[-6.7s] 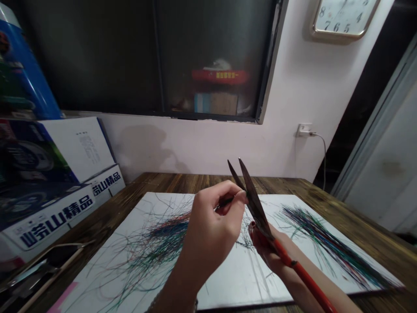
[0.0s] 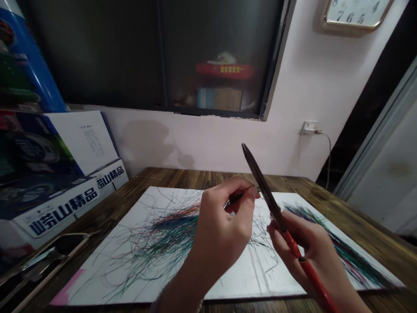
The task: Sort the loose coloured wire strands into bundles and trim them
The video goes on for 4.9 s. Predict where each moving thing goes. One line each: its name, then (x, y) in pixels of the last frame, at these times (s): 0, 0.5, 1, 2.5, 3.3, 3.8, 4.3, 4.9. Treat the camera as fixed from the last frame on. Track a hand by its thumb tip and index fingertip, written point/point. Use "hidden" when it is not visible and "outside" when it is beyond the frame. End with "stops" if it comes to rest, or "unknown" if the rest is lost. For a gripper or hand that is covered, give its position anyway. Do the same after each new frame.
red-handled scissors: (280, 223) (279, 223) (288, 209) hidden (278, 201) stops
bundle of green wire strands: (236, 197) (235, 195) (227, 192) (264, 207) (256, 207) (239, 204) (226, 202) (256, 173)
left hand: (255, 191)/(260, 207) (252, 189)/(257, 204) (247, 186)/(248, 202) (273, 188)/(280, 202) (244, 172)/(251, 183) (219, 167)/(220, 170) (194, 164)/(193, 163) (232, 168)/(229, 159)
right hand: (270, 231)/(278, 242) (275, 237)/(288, 244) (289, 217)/(299, 218) (266, 225)/(260, 216) (259, 229)/(259, 233) (249, 229)/(247, 239) (246, 233)/(248, 244) (264, 209)/(264, 222)

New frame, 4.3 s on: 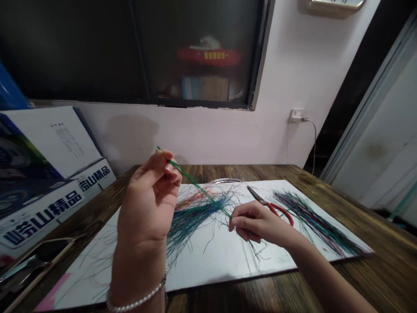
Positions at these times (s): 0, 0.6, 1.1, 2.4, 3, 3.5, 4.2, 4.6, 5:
bundle of green wire strands: (207, 196) (239, 165) (227, 157) (211, 149) (202, 152) (191, 154) (179, 155) (176, 154) (167, 155)
left hand: (169, 159)/(166, 158) (209, 161)/(208, 152) (253, 192)/(255, 206) (258, 192)/(257, 194) (247, 180)/(244, 184) (239, 174)/(236, 178) (233, 169)/(232, 173) (231, 169)/(230, 173) (223, 165)/(222, 169)
right hand: (230, 223)/(233, 234) (246, 199)/(247, 211) (247, 202)/(245, 217) (251, 198)/(247, 211) (250, 210)/(245, 218) (251, 208)/(241, 212) (256, 212)/(246, 217) (258, 210)/(249, 218) (258, 204)/(249, 206)

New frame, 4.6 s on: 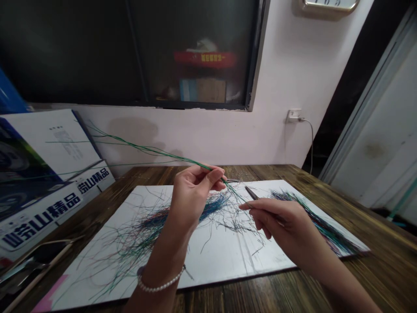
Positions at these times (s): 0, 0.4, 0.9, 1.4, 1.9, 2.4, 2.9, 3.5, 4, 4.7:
red-handled scissors: (253, 194) (253, 194) (262, 209) (263, 208) (263, 208) (262, 200) (265, 181) (242, 203) (241, 207) (241, 211)
bundle of green wire strands: (169, 156) (161, 157) (142, 169) (144, 170) (143, 172) (147, 171) (145, 172) (146, 172) (147, 174) (163, 173)
left hand: (224, 170)/(223, 174) (217, 166)/(216, 170) (193, 158)/(191, 158) (175, 152)/(174, 155) (173, 153)/(174, 156) (177, 155)/(179, 157) (175, 154)/(179, 161) (178, 154)/(179, 159) (176, 155)/(177, 158) (199, 160)/(197, 163)
right hand: (251, 210)/(242, 218) (252, 204)/(243, 206) (264, 218)/(262, 213) (267, 220)/(268, 217) (267, 219)/(268, 215) (266, 206)/(271, 209) (252, 184)/(260, 194) (242, 228)/(223, 209) (241, 235)/(220, 205) (239, 232)/(222, 210)

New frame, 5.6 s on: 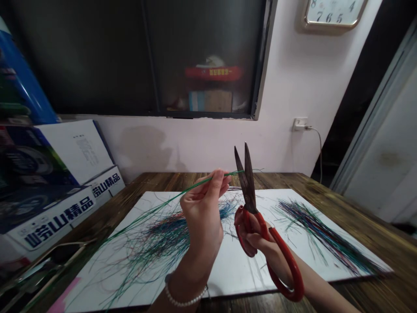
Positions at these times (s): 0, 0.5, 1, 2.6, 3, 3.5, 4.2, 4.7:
red-handled scissors: (254, 217) (246, 225) (235, 249) (282, 219) (282, 228) stops
bundle of green wire strands: (182, 193) (180, 176) (223, 171) (231, 179) (255, 205) (259, 207) (241, 178) (237, 182)
left hand: (222, 173)/(219, 172) (226, 175)/(226, 177) (231, 200)/(230, 206) (231, 214)/(223, 222) (238, 230)/(234, 239) (243, 228)/(242, 235) (231, 191)/(232, 200) (229, 193)/(231, 202)
right hand: (251, 245)/(243, 236) (237, 247)/(245, 247) (227, 263)/(238, 275) (272, 211)/(272, 212) (262, 199)/(259, 200) (259, 206)/(258, 209) (237, 232)/(230, 231) (245, 233)/(238, 237)

